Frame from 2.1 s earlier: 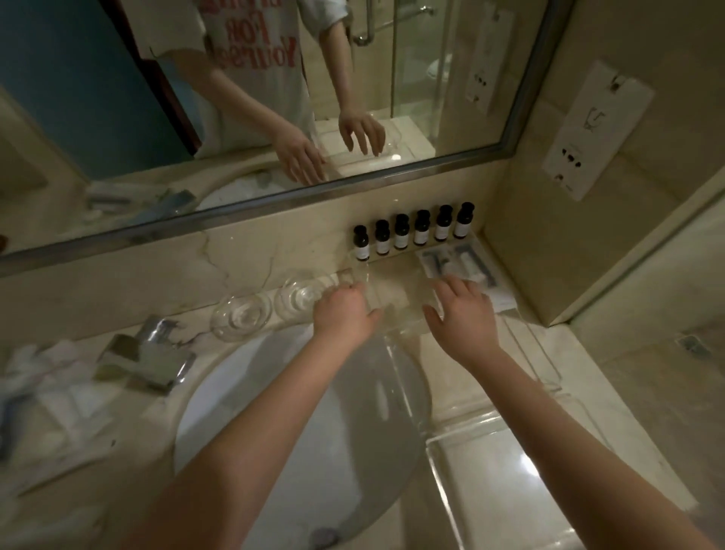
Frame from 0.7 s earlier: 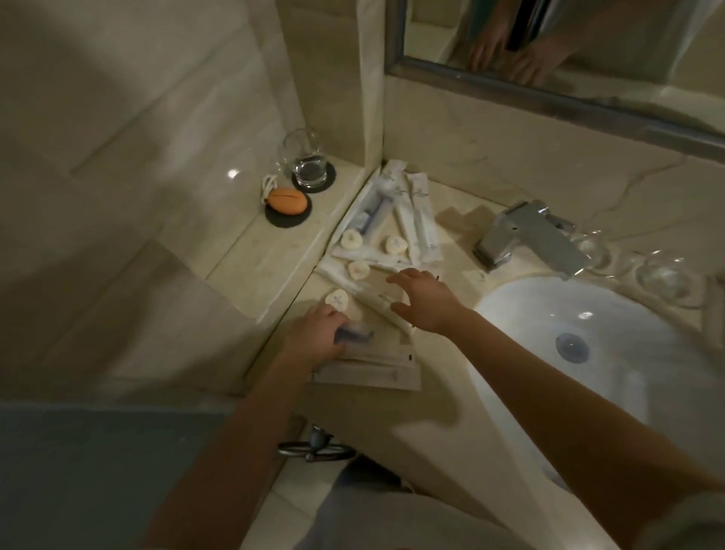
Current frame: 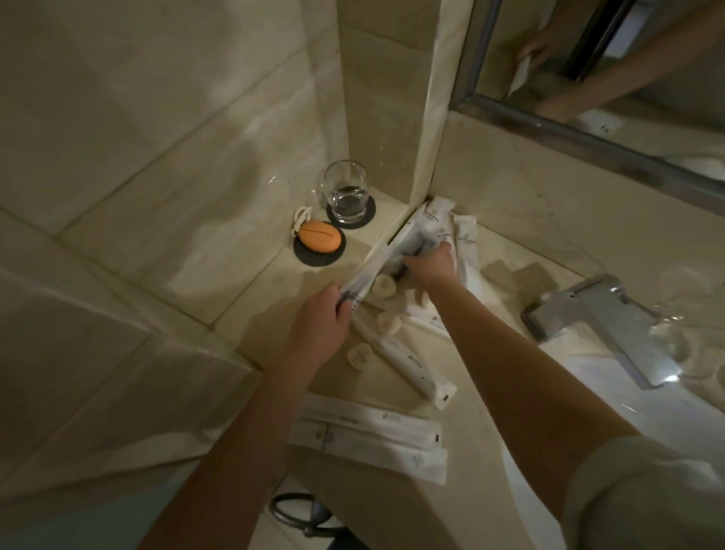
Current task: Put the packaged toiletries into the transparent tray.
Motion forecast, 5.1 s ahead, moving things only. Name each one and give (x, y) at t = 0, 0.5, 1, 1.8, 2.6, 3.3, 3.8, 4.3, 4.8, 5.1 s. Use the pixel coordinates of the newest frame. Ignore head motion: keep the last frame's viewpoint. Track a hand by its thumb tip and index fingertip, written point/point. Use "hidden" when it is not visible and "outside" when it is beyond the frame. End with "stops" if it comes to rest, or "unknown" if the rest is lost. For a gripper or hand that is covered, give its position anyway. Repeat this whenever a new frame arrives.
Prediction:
razor kit in frosted packet: (360, 281) (368, 266) (440, 302) outside outside outside outside outside outside outside
razor kit in frosted packet: (408, 249) (418, 244) (508, 329) outside outside outside outside outside outside outside
left hand: (346, 297)/(342, 306) (354, 286)/(350, 295) (420, 312)/(411, 317) outside outside outside outside outside outside outside
right hand: (404, 258)/(442, 244) (418, 237)/(423, 243) (516, 310)/(513, 296) outside outside outside outside outside outside outside

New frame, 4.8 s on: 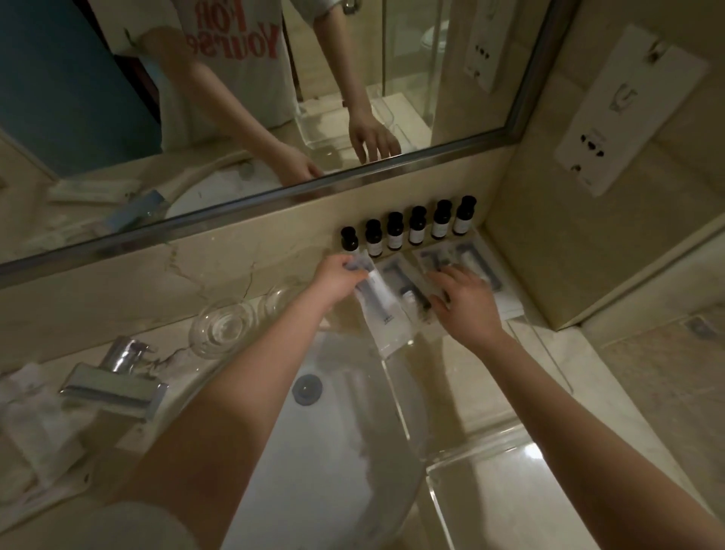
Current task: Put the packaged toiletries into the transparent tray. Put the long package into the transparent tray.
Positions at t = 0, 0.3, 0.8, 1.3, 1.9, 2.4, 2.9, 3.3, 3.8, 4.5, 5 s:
razor kit in frosted packet: (409, 294) (406, 287) (401, 279) (408, 285) (408, 284) (412, 298) stops
long white package: outside outside outside outside outside outside outside outside outside outside (277, 515)
long white package: outside outside outside outside outside outside outside outside outside outside (166, 505)
left hand: (366, 271)/(359, 264) (374, 278)/(356, 253) (391, 320)/(364, 283) (387, 317)/(371, 275) (383, 319)/(373, 278) (342, 336)/(325, 295) (148, 504)/(128, 461) outside outside outside (204, 515)/(200, 514)
right hand: (436, 299)/(432, 277) (420, 298)/(422, 277) (405, 307)/(401, 289) (413, 300)/(409, 267) (403, 313)/(406, 277) (382, 331)/(384, 299) (203, 486)/(208, 435) outside outside outside (326, 494)/(319, 483)

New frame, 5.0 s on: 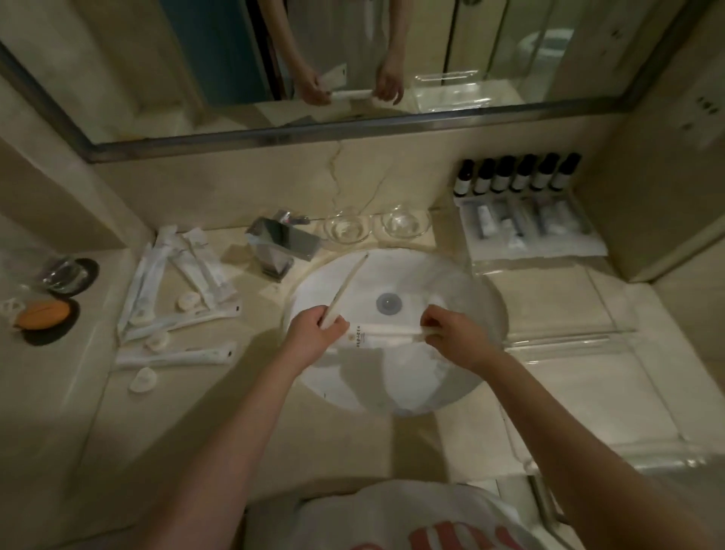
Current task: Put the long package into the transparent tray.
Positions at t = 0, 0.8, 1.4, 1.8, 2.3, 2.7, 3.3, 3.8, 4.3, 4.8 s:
long white package: (399, 336) (555, 308) (556, 320) (563, 316) (563, 316) (563, 316) (563, 316) (563, 316) (563, 316) (540, 304)
long white package: (343, 293) (472, 271) (474, 277) (491, 283) (495, 295) (504, 295) (519, 295) (525, 284) (525, 275) (525, 275)
left hand: (348, 324)/(343, 325) (457, 293)/(451, 297) (460, 298)/(456, 299) (467, 297)/(460, 282) (470, 302)/(466, 297) (481, 300)/(481, 302) (516, 295)/(504, 291) (490, 297)/(492, 281) (496, 296)/(494, 274) (495, 311)/(502, 299)
right hand: (430, 338)/(425, 330) (536, 304)/(548, 304) (520, 322)/(517, 312) (535, 290)/(543, 259) (532, 286)/(537, 296) (519, 311)/(511, 293) (535, 301)/(529, 296) (534, 292)/(528, 287) (536, 298)/(533, 289) (545, 300)/(539, 297)

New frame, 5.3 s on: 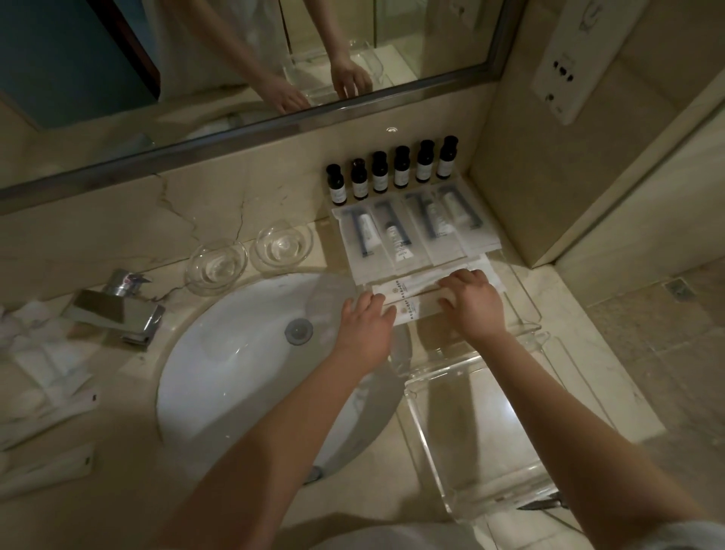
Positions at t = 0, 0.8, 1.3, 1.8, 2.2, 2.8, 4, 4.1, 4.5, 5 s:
long white package: (41, 474) (41, 474) (41, 474) (18, 463) outside outside outside outside (7, 395) (254, 311)
long white package: (43, 422) (43, 422) (43, 422) (43, 422) (43, 422) (43, 422) outside outside (121, 379) (325, 328)
left hand: (385, 328)/(391, 303) (136, 429)/(126, 407) (0, 506)/(6, 474) outside/(0, 464) outside outside outside outside (13, 377)/(19, 377) (257, 309)/(263, 307)
right hand: (442, 305)/(441, 289) (193, 419)/(190, 390) (55, 481)/(48, 449) (12, 461)/(18, 456) outside (99, 389)/(106, 376) (9, 391)/(20, 398) (13, 398)/(15, 404) (177, 380)/(187, 399) (319, 318)/(340, 320)

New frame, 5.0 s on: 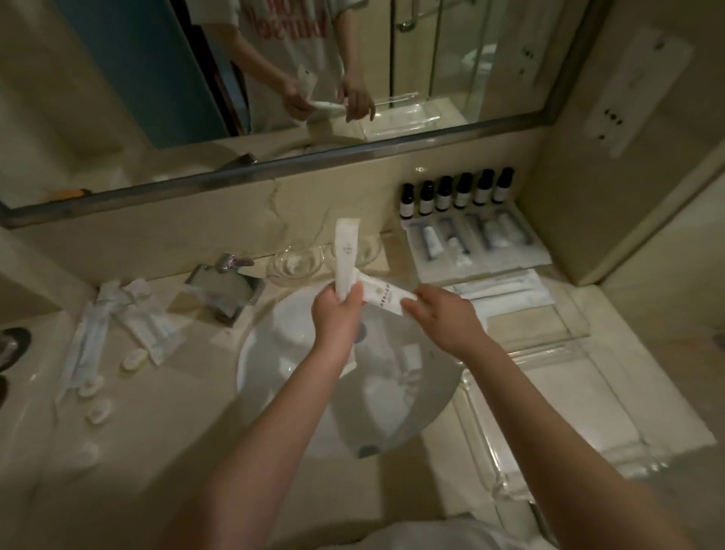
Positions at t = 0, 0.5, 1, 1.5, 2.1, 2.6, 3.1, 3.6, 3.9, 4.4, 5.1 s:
long white package: (346, 289) (372, 294) (389, 300) (391, 307) (403, 282) (444, 316) (513, 325) (502, 337) (501, 341) stops
long white package: (408, 304) (521, 306) (506, 327) (496, 323) stops
left hand: (356, 282)/(357, 284) (387, 289)/(388, 300) (403, 296)/(406, 308) (405, 303)/(408, 313) (417, 265)/(430, 266) (451, 313)/(452, 317) (486, 350)/(480, 323) (474, 345)/(471, 342) (467, 345)/(467, 328) stops
right hand: (403, 296)/(416, 303) (491, 303)/(500, 306) (499, 331)/(496, 315) (494, 324)/(487, 317) (432, 330)/(431, 330) (498, 287)/(498, 273) (561, 298)/(575, 298) (522, 333)/(523, 320) (521, 335)/(523, 326) (518, 335)/(526, 328) (518, 329)/(535, 322)

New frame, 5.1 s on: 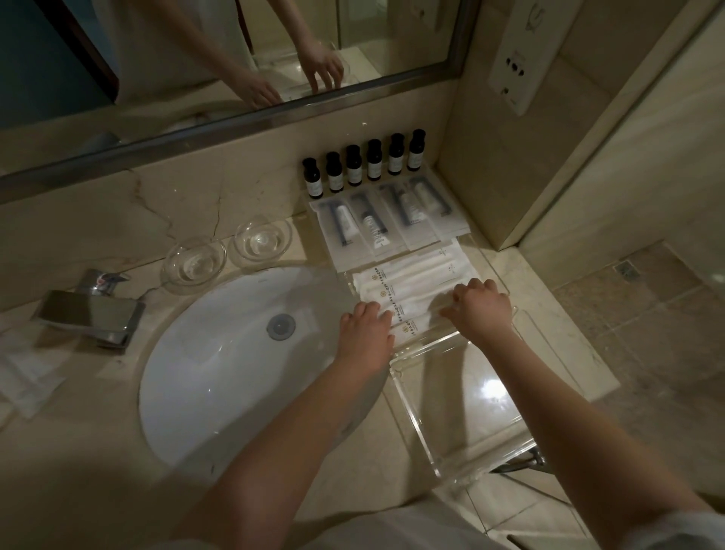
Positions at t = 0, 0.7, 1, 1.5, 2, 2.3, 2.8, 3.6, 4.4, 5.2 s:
long white package: (31, 361) (31, 361) (31, 361) (31, 361) (27, 343) outside (74, 371) (368, 353) (453, 362) (457, 357)
long white package: hidden outside outside outside outside outside outside (306, 315) (352, 358) (360, 364)
left hand: (391, 329)/(387, 313) (155, 371)/(151, 350) (2, 465)/outside outside outside outside outside (309, 333)/(304, 341) (359, 352)/(367, 363) (371, 355)/(377, 359)
right hand: (442, 307)/(459, 296) (206, 358)/(206, 329) (59, 436)/(60, 406) outside/(14, 357) (30, 366)/(45, 354) (2, 364)/(8, 352) (51, 408)/(75, 403) (374, 383)/(384, 363) (457, 385)/(448, 366) (451, 369)/(453, 351)

